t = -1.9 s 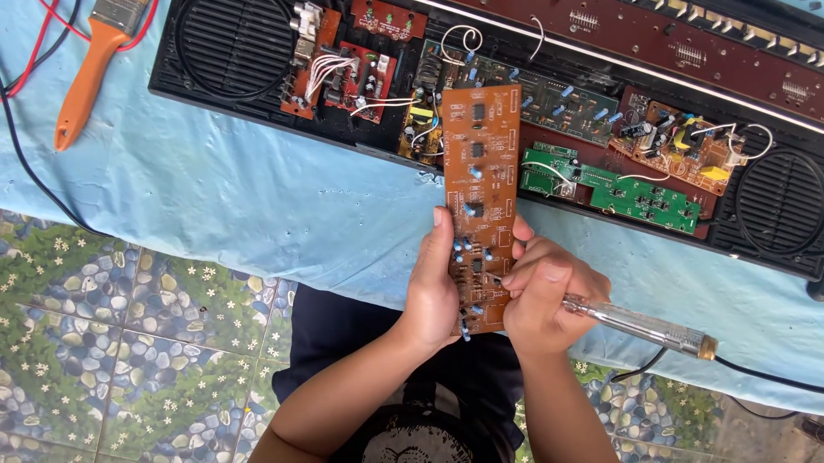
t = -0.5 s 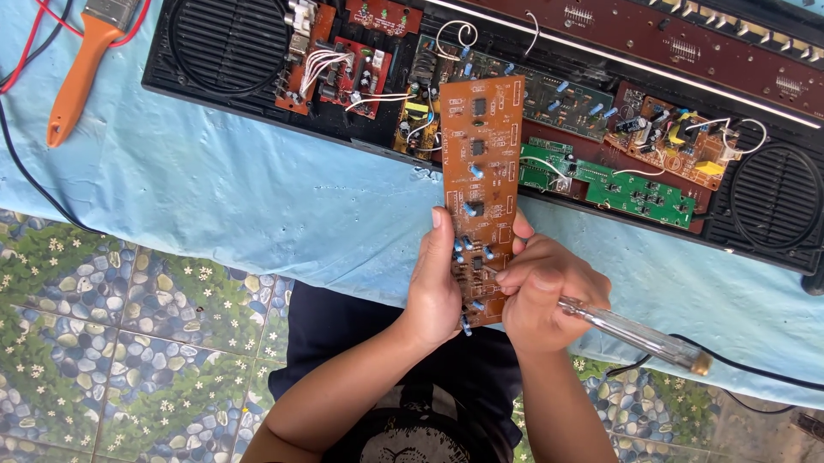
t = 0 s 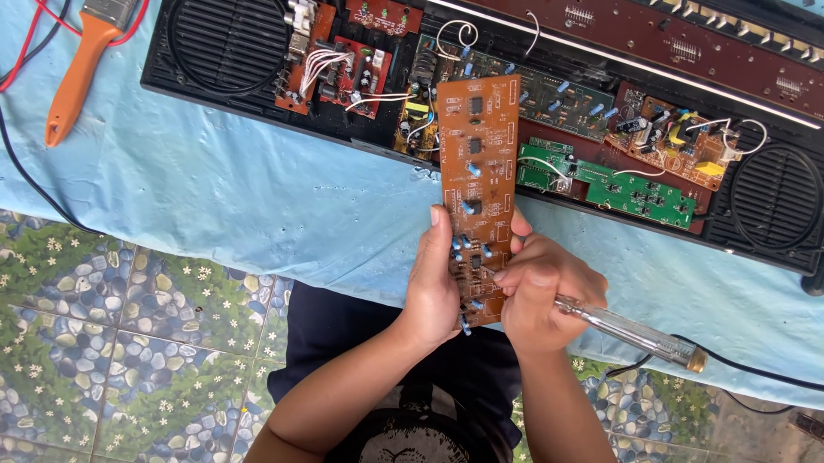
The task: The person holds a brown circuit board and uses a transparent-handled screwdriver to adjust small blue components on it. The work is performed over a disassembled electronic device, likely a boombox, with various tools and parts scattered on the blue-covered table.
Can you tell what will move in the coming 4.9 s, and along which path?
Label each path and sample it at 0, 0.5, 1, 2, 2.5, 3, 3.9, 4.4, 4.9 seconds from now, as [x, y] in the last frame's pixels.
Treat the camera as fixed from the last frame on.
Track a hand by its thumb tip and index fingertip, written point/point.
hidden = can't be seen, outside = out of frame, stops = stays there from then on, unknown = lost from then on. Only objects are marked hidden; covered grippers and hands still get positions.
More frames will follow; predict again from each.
brown circuit board: [478, 201] [486, 201] [487, 199] [481, 217] [298, 88] [419, 104] [477, 208] stops
transparent-handled screwdriver: [599, 316] [610, 309] [608, 315] [653, 320] [665, 337] [673, 342] [601, 318] [580, 312] [591, 315]
left hand: [441, 201]/[515, 218] [449, 202]/[520, 218] [446, 202]/[503, 217] [551, 261]/[561, 253] [444, 154]/[414, 54] [364, 107]/[487, 52] [433, 214]/[513, 243] [429, 211]/[504, 234] [431, 214]/[497, 222]
right hand: [543, 264]/[501, 285] [566, 258]/[511, 282] [564, 263]/[516, 283] [650, 285]/[581, 289] [662, 298]/[591, 295] [678, 314]/[600, 285] [582, 296]/[555, 282] [538, 282]/[525, 283] [566, 291]/[541, 288]

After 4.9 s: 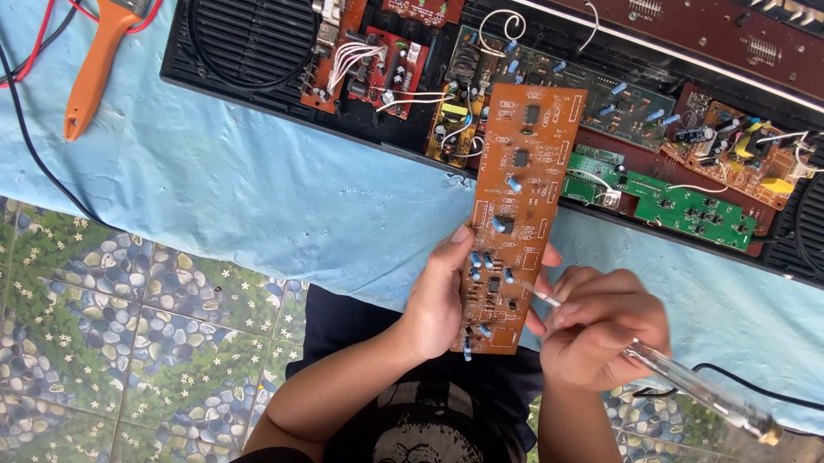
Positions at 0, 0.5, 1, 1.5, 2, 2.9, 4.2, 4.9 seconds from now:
brown circuit board: [518, 220] [516, 220] [447, 197] [406, 218] [410, 223] [410, 217] [406, 214] [406, 212]
transparent-handled screwdriver: [646, 356] [661, 366] [676, 378] [541, 276] [550, 282] [551, 283] [541, 288] [540, 287]
left hand: [469, 229]/[539, 238] [469, 227]/[544, 242] [419, 236]/[493, 203] [378, 248]/[424, 192] [394, 269]/[411, 196] [396, 264]/[424, 198] [393, 260]/[440, 204] [395, 256]/[448, 199]
right hand: [620, 329]/[586, 317] [651, 334]/[615, 319] [691, 364]/[656, 331] [454, 291]/[537, 219] [467, 293]/[541, 230] [460, 304]/[536, 233] [456, 312]/[523, 234] [455, 311]/[522, 234]

